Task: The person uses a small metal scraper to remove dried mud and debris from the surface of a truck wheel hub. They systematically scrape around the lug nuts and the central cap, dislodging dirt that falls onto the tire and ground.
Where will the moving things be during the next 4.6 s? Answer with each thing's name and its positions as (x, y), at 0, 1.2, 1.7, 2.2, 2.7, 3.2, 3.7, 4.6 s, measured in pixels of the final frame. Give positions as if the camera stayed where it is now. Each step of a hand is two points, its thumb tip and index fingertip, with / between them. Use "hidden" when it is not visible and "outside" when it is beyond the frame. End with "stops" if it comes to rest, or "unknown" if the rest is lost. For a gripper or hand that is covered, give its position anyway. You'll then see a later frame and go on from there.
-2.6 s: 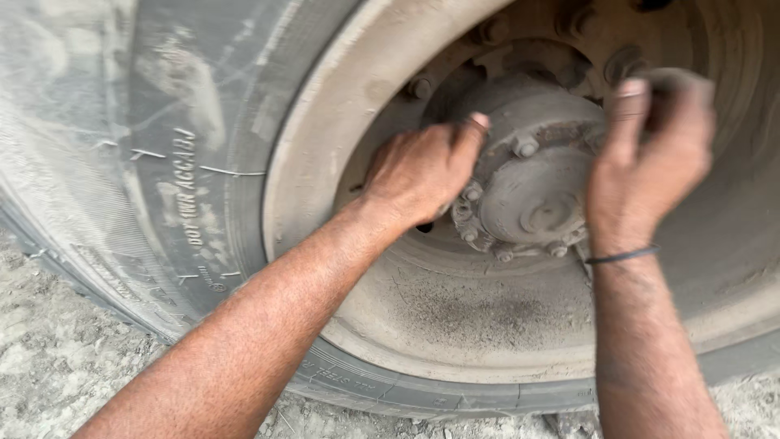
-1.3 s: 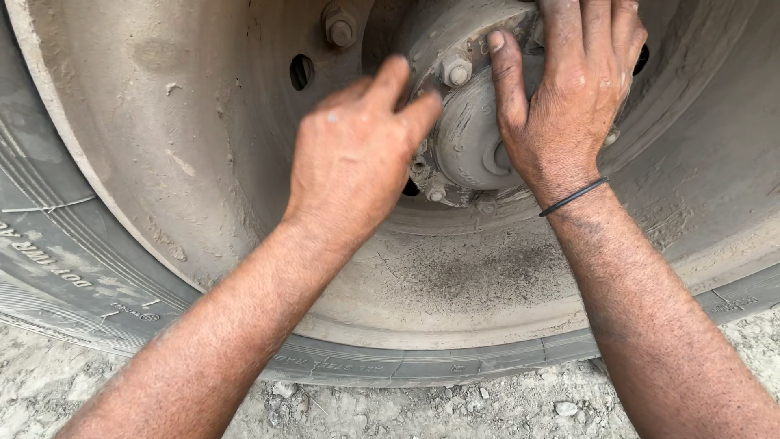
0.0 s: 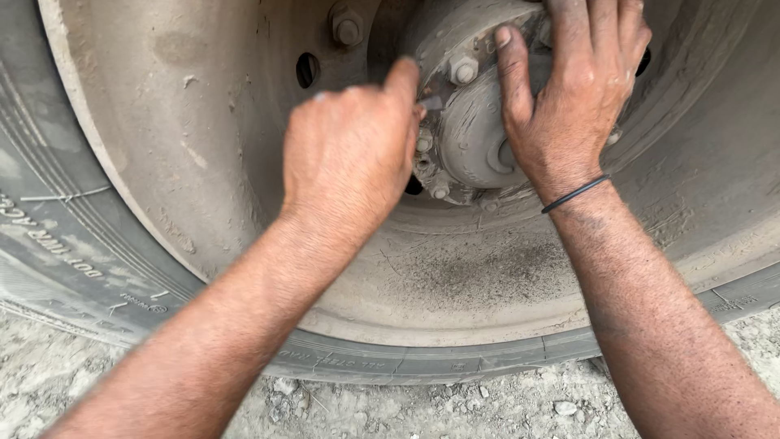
small flat metal scraper: (427, 106) (434, 106) (419, 123) (422, 120) (425, 117) (428, 123) hidden hidden
left hand: (410, 111)/(390, 79) (419, 114)/(411, 112) (413, 127)/(403, 117) (427, 117)/(414, 97) (412, 135)/(403, 116) (401, 132)/(408, 106) (412, 120)/(429, 101) (402, 108)/(405, 112)
right hand: (512, 41)/outside (508, 43)/outside (500, 46)/outside stops

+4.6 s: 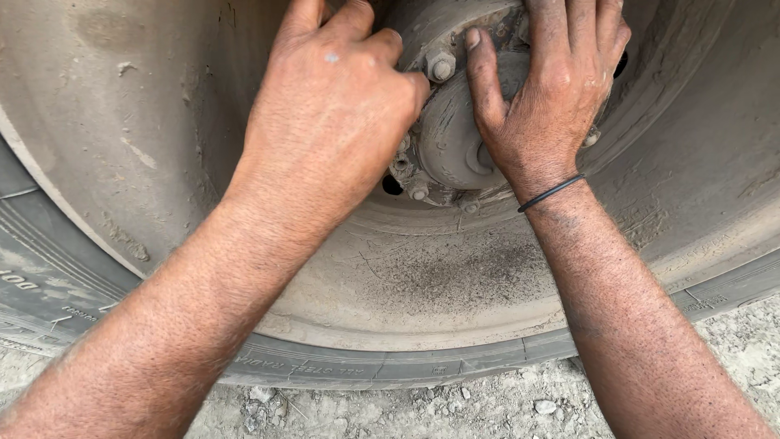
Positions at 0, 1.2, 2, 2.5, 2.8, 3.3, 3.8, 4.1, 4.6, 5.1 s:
small flat metal scraper: hidden hidden (418, 121) (401, 193) (388, 173) (392, 187) (394, 167) (386, 176) (373, 190) (361, 203)
left hand: (383, 101)/(386, 105) (384, 121)/(378, 118) (397, 144)/(395, 114) (377, 200)/(378, 191) (354, 209)/(367, 175) (357, 217)/(376, 173) (367, 206)/(385, 175) (342, 250)/(367, 221) (348, 210)/(369, 183) (385, 205)/(379, 212)
right hand: (484, 39)/outside (486, 35)/outside (495, 43)/outside (499, 47)/outside (496, 48)/outside (495, 46)/outside (495, 41)/outside (489, 40)/outside (483, 43)/outside (481, 44)/outside

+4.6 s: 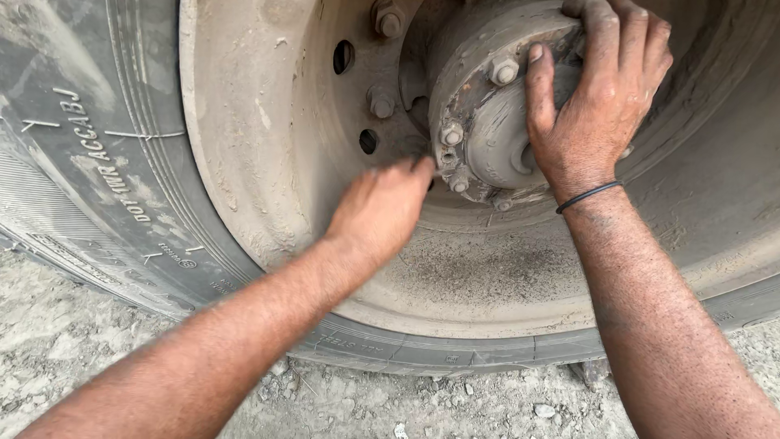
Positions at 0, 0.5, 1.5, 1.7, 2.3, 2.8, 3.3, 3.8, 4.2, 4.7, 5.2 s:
small flat metal scraper: (415, 186) (402, 197) (432, 233) (416, 206) (437, 187) hidden hidden hidden hidden hidden hidden
left hand: (389, 201)/(410, 179) (424, 201)/(417, 207) (452, 246)/(438, 246) (422, 223)/(412, 223) (403, 196)/(410, 178) (403, 196)/(420, 168) (395, 200)/(412, 172) (394, 183)/(409, 158) (394, 195)/(411, 164) (395, 245)/(419, 219) (414, 179)/(421, 166)

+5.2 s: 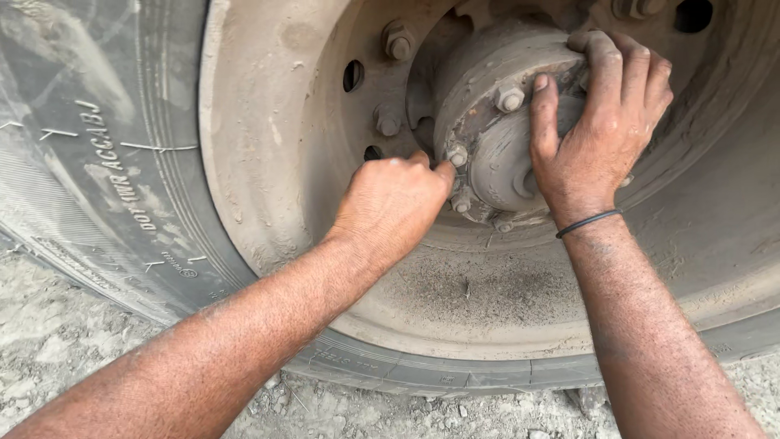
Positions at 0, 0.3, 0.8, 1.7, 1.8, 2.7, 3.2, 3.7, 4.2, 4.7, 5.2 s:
left hand: (420, 191)/(428, 178) (430, 213)/(434, 199) (431, 213)/(427, 210) (441, 204)/(445, 184) (441, 209)/(446, 188) (438, 227)/(440, 214) (433, 247)/(439, 240) (448, 243)/(453, 232) (447, 238)/(454, 228) (450, 239)/(455, 227) (461, 237)/(462, 230)
right hand: (552, 88)/(580, 50) (553, 87)/(582, 50) (553, 83)/(585, 46) (551, 81)/(594, 38) (551, 83)/(595, 39) (557, 91)/(598, 48) (556, 94)/(592, 64) (556, 96)/(583, 74) (552, 101)/(577, 83) (551, 97)/(580, 76) (550, 94)/(585, 63)

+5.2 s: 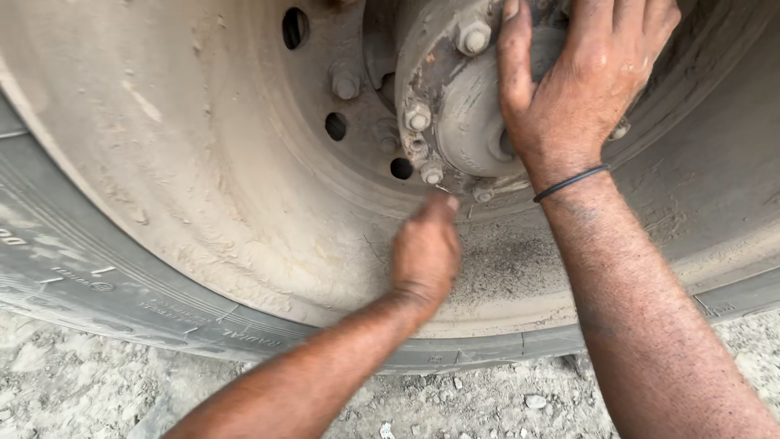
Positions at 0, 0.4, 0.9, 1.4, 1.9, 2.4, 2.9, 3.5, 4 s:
small flat metal scraper: (441, 189) (449, 211) (458, 236) (437, 180) (401, 82) hidden hidden hidden hidden
left hand: (442, 211)/(443, 202) (435, 215)/(438, 202) (444, 245)/(440, 250) (377, 194)/(369, 196) (357, 106)/(361, 107) (364, 73)/(388, 71) (373, 92)/(391, 83) (356, 113)/(373, 89) (388, 132)/(370, 119)
right hand: (532, 32)/outside (531, 33)/outside (526, 26)/outside (531, 4)/outside (529, 5)/outside (533, 11)/outside (533, 3)/outside (527, 8)/outside (526, 14)/outside

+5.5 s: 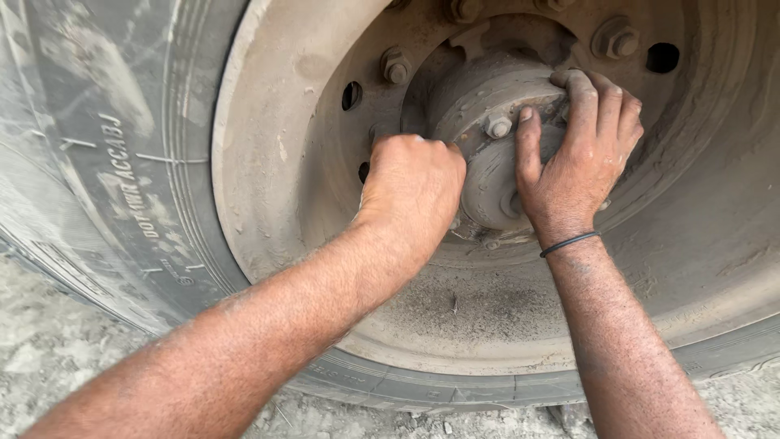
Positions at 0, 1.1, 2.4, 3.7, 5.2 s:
small flat metal scraper: hidden hidden (698, 69) (543, 92) (530, 127)
left hand: (431, 205)/(420, 178) (443, 160)/(446, 141) (549, 104)/(540, 73) (488, 124)/(459, 102) (500, 121)/(474, 104)
right hand: (536, 116)/(567, 85) (536, 117)/(569, 88) (683, 117)/(668, 115) (571, 112)/(566, 92) (542, 171)/(557, 142)

